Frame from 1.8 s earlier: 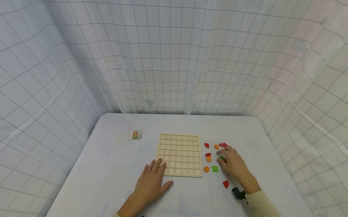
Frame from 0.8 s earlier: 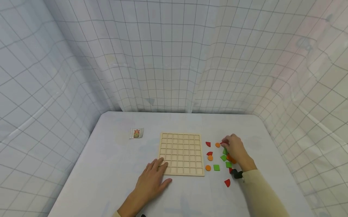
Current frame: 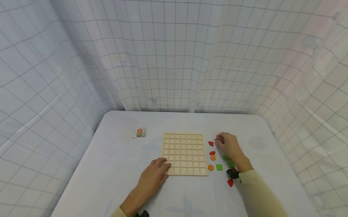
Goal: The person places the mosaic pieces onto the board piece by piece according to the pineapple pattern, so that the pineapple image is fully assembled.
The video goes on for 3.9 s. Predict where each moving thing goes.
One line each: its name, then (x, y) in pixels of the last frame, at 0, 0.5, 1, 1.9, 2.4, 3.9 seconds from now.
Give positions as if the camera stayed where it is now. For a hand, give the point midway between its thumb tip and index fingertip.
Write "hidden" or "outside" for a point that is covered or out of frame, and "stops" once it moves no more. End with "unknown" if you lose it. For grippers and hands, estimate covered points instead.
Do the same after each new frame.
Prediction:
red triangle piece: (217, 139) (199, 140) (187, 140) (183, 141) stops
right hand: (210, 139) (193, 140) (181, 140) (177, 140) (177, 141) (219, 149)

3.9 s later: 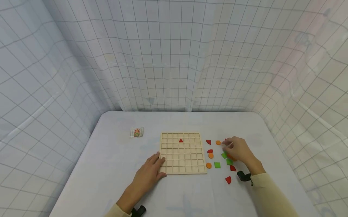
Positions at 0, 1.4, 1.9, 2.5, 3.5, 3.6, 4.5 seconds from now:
orange square piece: hidden (232, 157) (232, 155) (229, 153) (196, 148) (193, 147) (184, 145)
right hand: (216, 147) (224, 158) (224, 157) (221, 155) (189, 149) (186, 148) (177, 147)

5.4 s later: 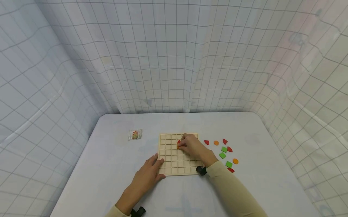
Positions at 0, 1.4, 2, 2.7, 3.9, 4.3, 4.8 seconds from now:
right hand: (172, 148) (177, 148) (183, 147) (199, 144) (209, 144) (206, 143) (200, 144)

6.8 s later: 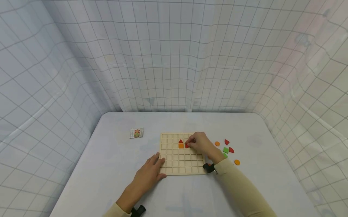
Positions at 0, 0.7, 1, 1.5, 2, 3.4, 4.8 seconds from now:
red quarter-circle piece: (227, 142) (227, 142) (227, 142) (227, 142) hidden (227, 142) (193, 143)
right hand: (181, 145) (180, 143) (183, 143) (194, 141) (207, 140) (219, 143) (187, 144)

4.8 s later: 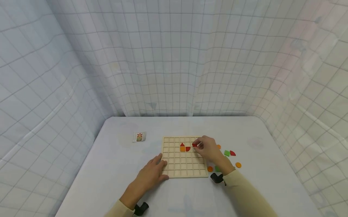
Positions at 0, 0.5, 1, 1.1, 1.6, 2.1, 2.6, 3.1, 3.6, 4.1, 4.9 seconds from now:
red quarter-circle piece: (195, 145) (182, 149) (177, 149) stops
right hand: (188, 146) (175, 150) (171, 150) (170, 150) (171, 150) (171, 150) (178, 147) (192, 145) (206, 145) (211, 148) (209, 147)

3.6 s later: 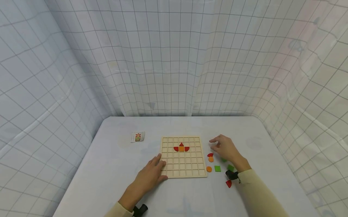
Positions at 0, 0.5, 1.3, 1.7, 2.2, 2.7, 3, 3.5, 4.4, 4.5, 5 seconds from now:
orange circle piece: (217, 147) (217, 146) (215, 147) (209, 147) (197, 149) (186, 152) (183, 154) stops
right hand: (204, 145) (209, 148) (208, 147) (202, 148) (190, 150) (179, 154) (176, 156) (175, 156) (193, 151) (196, 152) (202, 156)

